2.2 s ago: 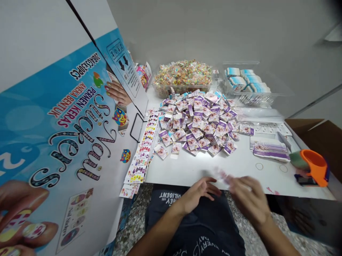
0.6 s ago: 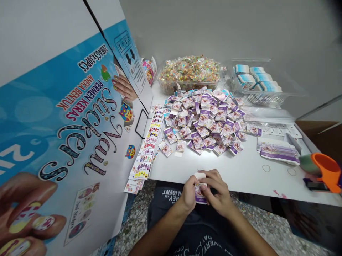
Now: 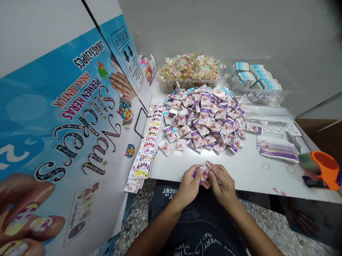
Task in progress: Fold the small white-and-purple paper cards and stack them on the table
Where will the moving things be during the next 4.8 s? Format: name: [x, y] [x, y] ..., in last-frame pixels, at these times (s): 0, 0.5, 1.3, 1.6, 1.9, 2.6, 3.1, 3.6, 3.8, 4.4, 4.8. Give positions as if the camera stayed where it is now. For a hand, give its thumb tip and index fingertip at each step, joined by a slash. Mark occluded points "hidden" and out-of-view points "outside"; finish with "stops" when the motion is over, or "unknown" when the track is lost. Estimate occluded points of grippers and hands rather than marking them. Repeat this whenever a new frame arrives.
white-and-purple paper card: hidden hidden hidden hidden [273, 149] [270, 148] [206, 178] [211, 193] [208, 191] [203, 189] [204, 187]
left hand: [205, 168]/[207, 170] [208, 172]/[213, 170] [200, 169]/[201, 163] [201, 168]/[205, 167] [202, 167]/[207, 171] [204, 167]/[208, 172] [208, 175]/[215, 182] [212, 182]/[218, 194] [208, 174]/[213, 179] [209, 177]/[209, 179] [209, 176]/[213, 181]
right hand: [210, 174]/[205, 165] [216, 167]/[214, 166] [244, 132]/[234, 129] [257, 146]/[263, 142] [261, 156]/[264, 152] [268, 147]/[266, 147] [215, 193]/[211, 185] [213, 188]/[213, 192] [209, 186]/[206, 183] [209, 178]/[206, 170] [212, 176]/[209, 176]

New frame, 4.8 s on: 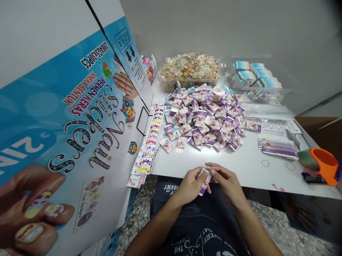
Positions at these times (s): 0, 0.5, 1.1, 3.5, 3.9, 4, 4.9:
white-and-purple paper card: [204, 181] [206, 176] [208, 175] hidden hidden hidden hidden
white-and-purple paper card: hidden hidden hidden [271, 145] [271, 145] [270, 143] [207, 187]
left hand: [209, 171]/[213, 176] [211, 173]/[212, 162] [211, 175]/[210, 159] [213, 173]/[213, 177] [214, 173]/[213, 177] [214, 172]/[213, 176] [209, 173]/[209, 186]
right hand: [211, 171]/[209, 171] [212, 171]/[209, 171] [213, 171]/[208, 167] [267, 148]/[267, 148] [273, 142]/[272, 148] [273, 144]/[270, 149] [213, 183]/[210, 179]

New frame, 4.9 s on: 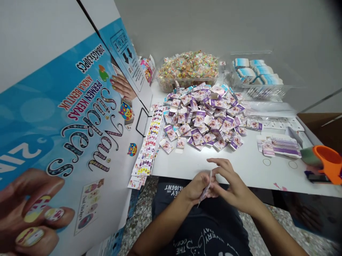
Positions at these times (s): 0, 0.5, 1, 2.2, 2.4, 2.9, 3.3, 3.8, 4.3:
white-and-purple paper card: [206, 188] [204, 192] [207, 183] [202, 182] [202, 181] [202, 179] [201, 182] hidden hidden
left hand: [208, 174]/[209, 187] [202, 175]/[214, 188] [205, 168]/[211, 178] [201, 165]/[208, 174] [199, 160]/[210, 170] [197, 158]/[208, 171] [196, 165]/[206, 170] [181, 162]/[195, 164] [176, 160]/[189, 161]
right hand: [213, 184]/[210, 180] [206, 184]/[199, 178] [210, 174]/[207, 177] [208, 177]/[204, 165] [208, 176]/[202, 169] [207, 172]/[199, 166] [203, 176]/[194, 171] [240, 137]/[243, 130] [271, 154]/[266, 151]

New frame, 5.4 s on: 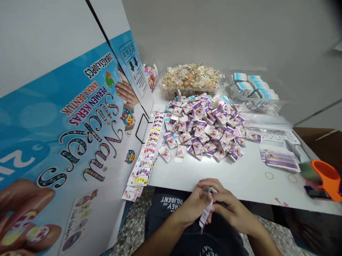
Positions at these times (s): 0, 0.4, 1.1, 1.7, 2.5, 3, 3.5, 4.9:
white-and-purple paper card: [206, 211] [202, 203] [199, 202] [200, 198] [200, 197] hidden hidden hidden
white-and-purple paper card: hidden hidden hidden hidden hidden hidden [272, 157] [201, 201]
left hand: [211, 195]/[219, 190] [204, 186]/[210, 191] [198, 187]/[201, 194] [198, 178]/[205, 184] [201, 180]/[204, 181] [190, 169]/[198, 176] [194, 169]/[199, 176] [202, 188]/[204, 189]
right hand: [210, 207]/[206, 211] [208, 198]/[202, 190] [201, 199]/[195, 196] [204, 190]/[199, 186] [203, 189]/[199, 183] [247, 157]/[253, 148] [274, 157]/[273, 160] [209, 198]/[205, 199]

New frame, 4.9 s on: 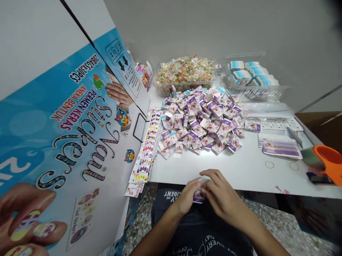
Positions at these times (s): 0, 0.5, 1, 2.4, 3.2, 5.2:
white-and-purple paper card: [199, 193] [199, 199] [206, 183] [205, 186] [207, 186] [214, 80]
left hand: [200, 181]/[203, 182] [198, 183]/[200, 185] [206, 175]/[211, 180] [203, 178]/[202, 178] [204, 175]/[203, 177] [193, 172]/[193, 171]
right hand: [206, 190]/[202, 191] [201, 192]/[199, 199] [212, 178]/[206, 170] [209, 177]/[205, 170] [212, 181]/[208, 172] [263, 147]/[257, 137]

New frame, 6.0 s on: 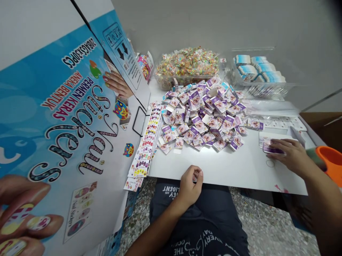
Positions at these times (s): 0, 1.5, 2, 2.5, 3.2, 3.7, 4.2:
white-and-purple paper card: hidden [198, 196] [200, 193] [206, 191] [203, 188] [204, 176] [203, 174]
left hand: [201, 172]/[202, 173] [200, 180]/[206, 195] [199, 176]/[202, 180] [204, 175]/[204, 181] [204, 174]/[210, 173] [211, 181]/[204, 174] [207, 180]/[202, 158]

